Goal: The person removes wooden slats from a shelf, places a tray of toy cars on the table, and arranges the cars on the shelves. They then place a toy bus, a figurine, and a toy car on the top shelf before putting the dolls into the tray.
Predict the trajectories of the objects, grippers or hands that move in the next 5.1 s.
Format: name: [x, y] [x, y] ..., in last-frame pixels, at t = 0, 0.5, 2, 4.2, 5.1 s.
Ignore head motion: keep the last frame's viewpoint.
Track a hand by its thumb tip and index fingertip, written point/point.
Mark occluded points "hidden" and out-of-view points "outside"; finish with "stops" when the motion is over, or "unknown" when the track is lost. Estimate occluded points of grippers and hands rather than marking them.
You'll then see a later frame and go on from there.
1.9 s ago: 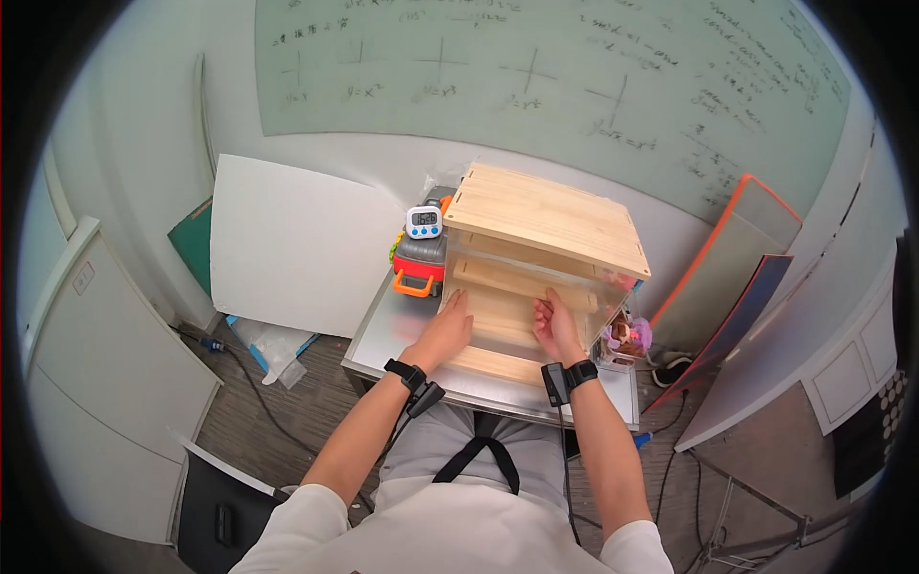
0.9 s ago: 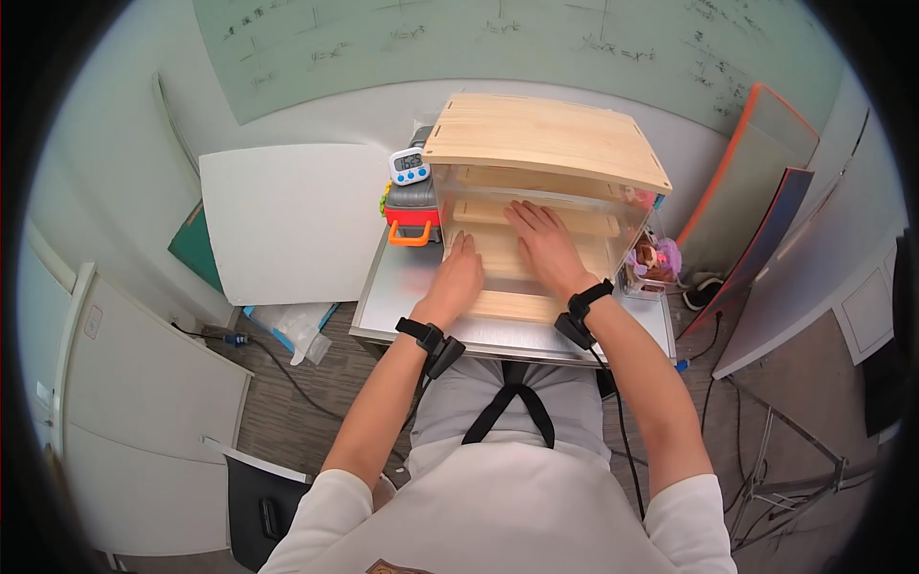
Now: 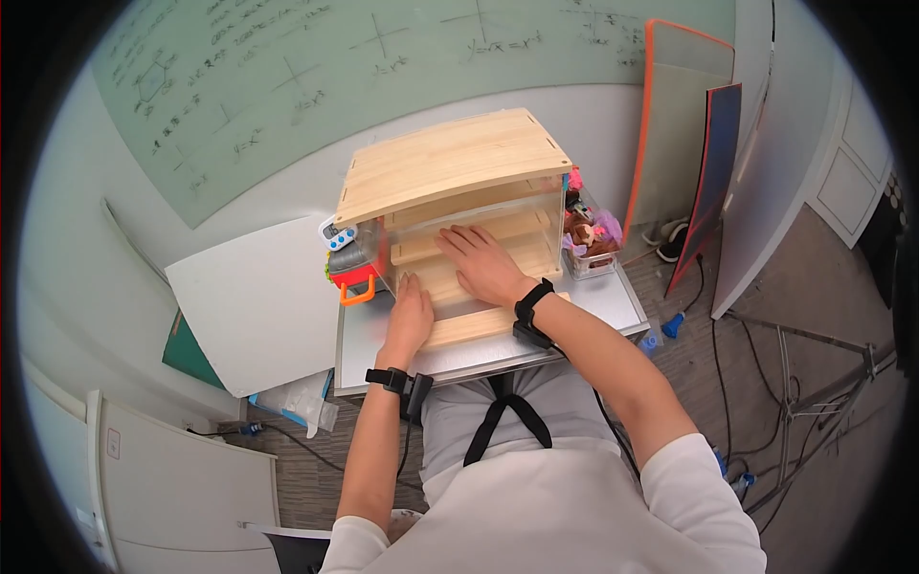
left hand: [424, 293]/[412, 275] [419, 316]/[416, 295] [400, 329]/[403, 321] unknown
right hand: [462, 270]/[440, 238] [509, 296]/[497, 266] [565, 290]/[562, 285] stops

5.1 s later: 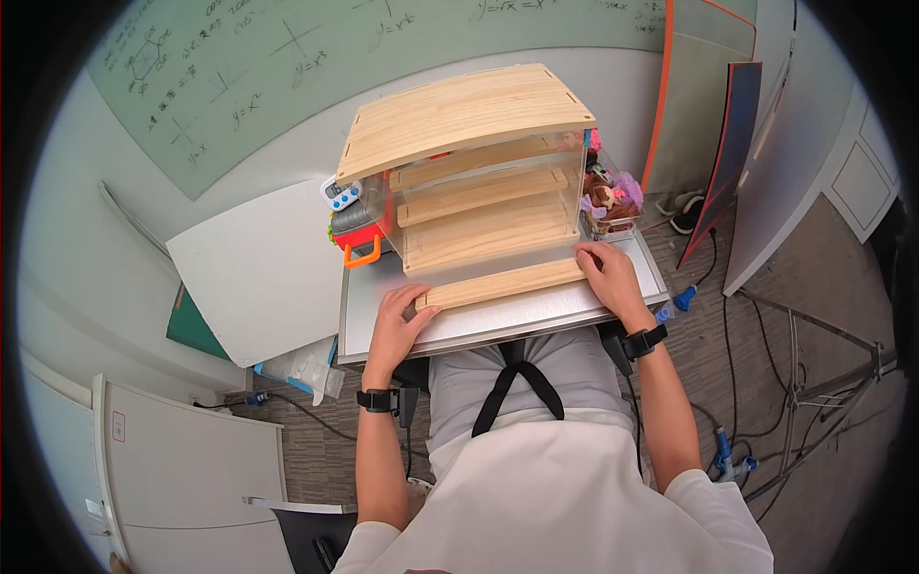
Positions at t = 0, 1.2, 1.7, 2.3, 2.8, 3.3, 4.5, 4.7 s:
narrow wooden slat: [503, 284] [499, 275] [495, 273] [484, 233] [487, 226] stops
right hand: [584, 255]/[580, 249] [519, 277]/[509, 303] [514, 258]/[491, 282] [505, 226]/[499, 239] [503, 222]/[495, 237] [499, 221]/[485, 237] stops

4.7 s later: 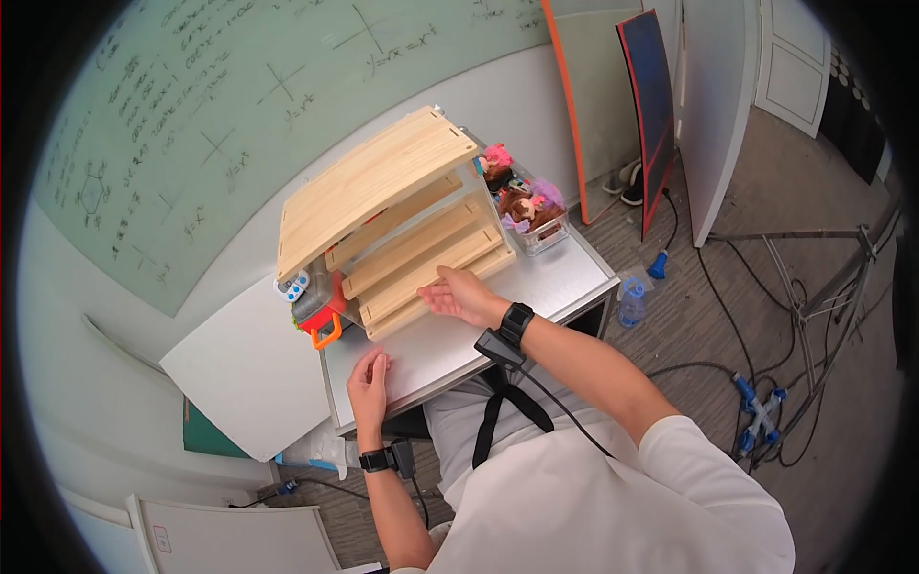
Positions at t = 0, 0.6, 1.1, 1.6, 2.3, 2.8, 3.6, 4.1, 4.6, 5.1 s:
left hand: [381, 357]/[382, 349] [382, 359]/[382, 351] [373, 358]/[375, 350] [381, 405]/[371, 384] [385, 346]/[389, 342] [373, 342]/[377, 335] [366, 339]/[363, 327] [369, 340]/[371, 336] [372, 328]/[374, 322] [369, 325]/[371, 322]
right hand: [437, 268]/[427, 283] [439, 267]/[429, 282] [429, 317]/[425, 325] [429, 321]/[426, 328] [422, 321]/[421, 328] [415, 283]/[411, 301] stops

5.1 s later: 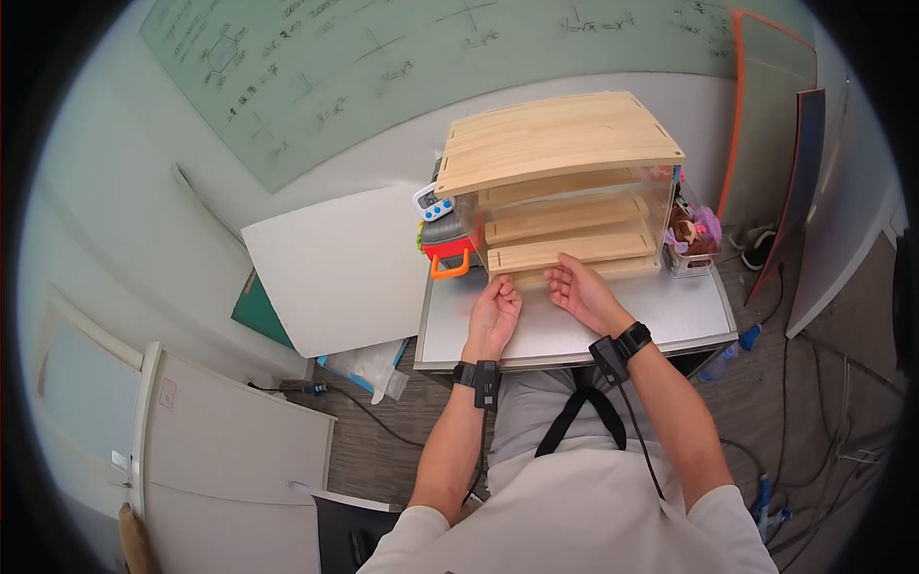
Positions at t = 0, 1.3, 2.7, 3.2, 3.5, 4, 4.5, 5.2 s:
left hand: [497, 275]/[499, 274] [500, 282]/[508, 282] [518, 305]/[509, 285] stops
right hand: [561, 255]/[553, 266] [565, 259]/[560, 269] [566, 259]/[560, 269] [566, 258]/[554, 268] [565, 259]/[554, 267] [584, 284]/[571, 286] [641, 284]/[642, 263] [638, 283]/[641, 264]

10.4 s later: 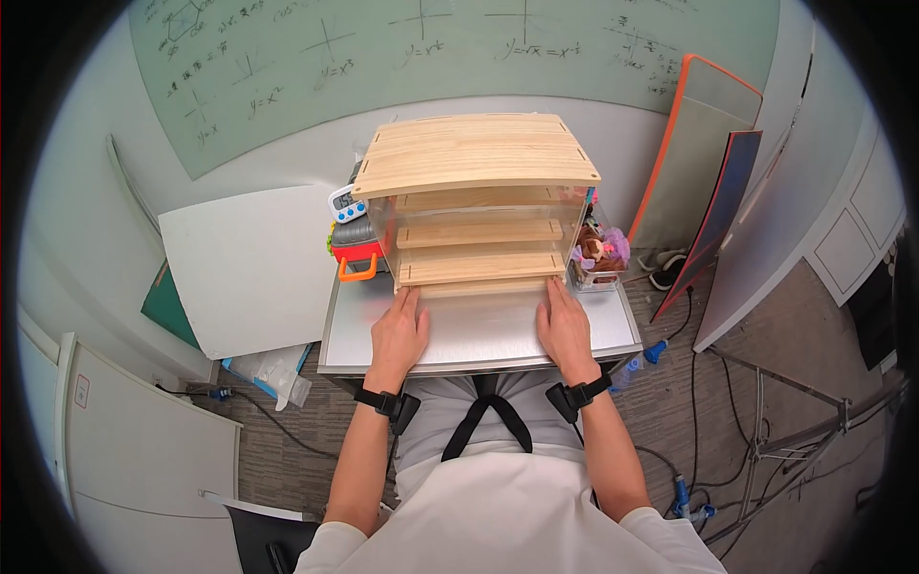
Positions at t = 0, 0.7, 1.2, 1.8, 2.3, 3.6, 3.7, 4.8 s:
left hand: [423, 312]/[414, 288] [423, 313]/[414, 289] [423, 313]/[415, 289] [423, 315]/[415, 317] [424, 314]/[416, 318] unknown
right hand: [544, 306]/[553, 280] [544, 307]/[553, 281] [546, 306]/[553, 285] [543, 307]/[543, 308] [543, 307]/[544, 308] [544, 309]/[544, 307] [544, 309]/[544, 307] [544, 309]/[554, 281]

